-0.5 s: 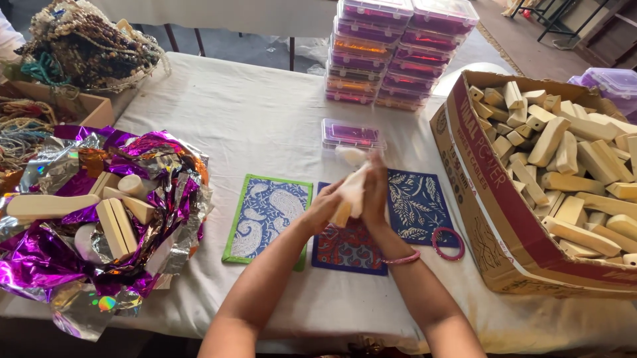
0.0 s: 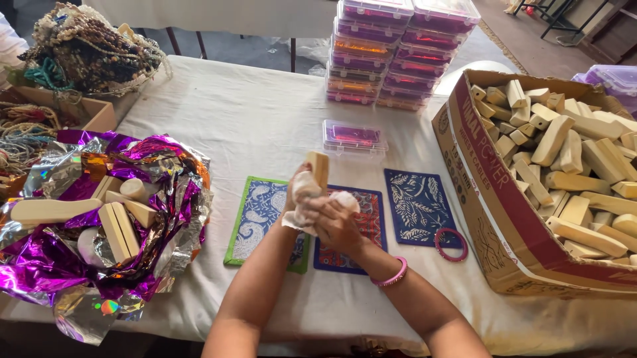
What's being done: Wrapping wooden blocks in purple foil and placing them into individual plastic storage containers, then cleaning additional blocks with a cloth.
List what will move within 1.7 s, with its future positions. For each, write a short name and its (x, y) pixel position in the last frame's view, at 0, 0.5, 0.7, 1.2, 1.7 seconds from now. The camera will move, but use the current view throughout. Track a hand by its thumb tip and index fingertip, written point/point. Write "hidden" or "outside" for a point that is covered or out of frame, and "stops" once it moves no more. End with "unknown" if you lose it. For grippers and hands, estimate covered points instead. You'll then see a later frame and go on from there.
bunch of wooden blocks: (316, 175) (334, 193) (341, 199) (339, 191) (344, 190)
white cloth: (317, 204) (352, 172) (344, 181) (344, 174) (441, 194)
left hand: (312, 164)/(325, 166) (355, 208)/(346, 184) (340, 217)/(337, 183) (335, 202)/(326, 151) (341, 201)/(333, 162)
right hand: (313, 215)/(307, 201) (367, 172)/(368, 167) (349, 183)/(354, 178) (351, 178)/(351, 172) (362, 191)/(363, 163)

